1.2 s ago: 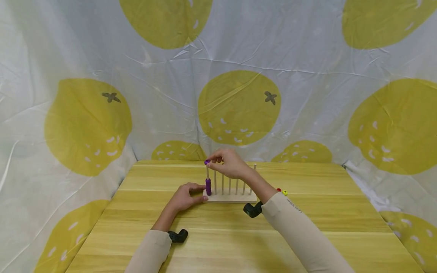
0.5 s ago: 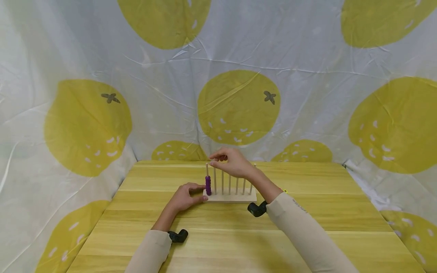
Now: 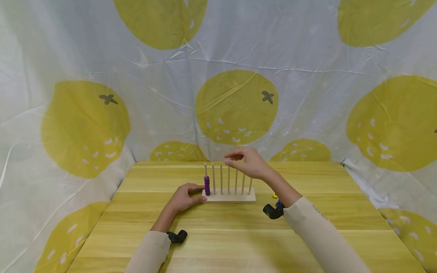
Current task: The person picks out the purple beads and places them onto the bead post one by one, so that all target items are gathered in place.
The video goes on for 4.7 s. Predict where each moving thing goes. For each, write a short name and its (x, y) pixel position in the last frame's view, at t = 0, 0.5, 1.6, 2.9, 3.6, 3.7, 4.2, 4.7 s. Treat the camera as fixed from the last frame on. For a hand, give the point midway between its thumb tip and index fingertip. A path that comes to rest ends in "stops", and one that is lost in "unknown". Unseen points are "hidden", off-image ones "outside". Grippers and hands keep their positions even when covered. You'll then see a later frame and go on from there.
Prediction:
right hand: (220, 160) (241, 161) (274, 180) (278, 201) stops

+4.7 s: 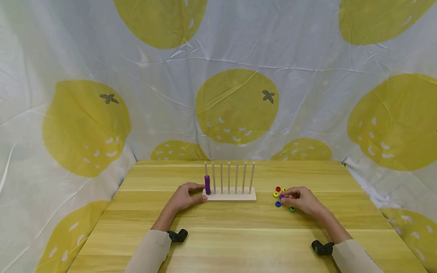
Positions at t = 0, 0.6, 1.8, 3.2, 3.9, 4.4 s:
purple bead: (281, 196) (277, 181) (249, 155) (212, 158) (205, 161) (206, 174)
right hand: (278, 199) (273, 183) (245, 158) (206, 161) (200, 163) (201, 164)

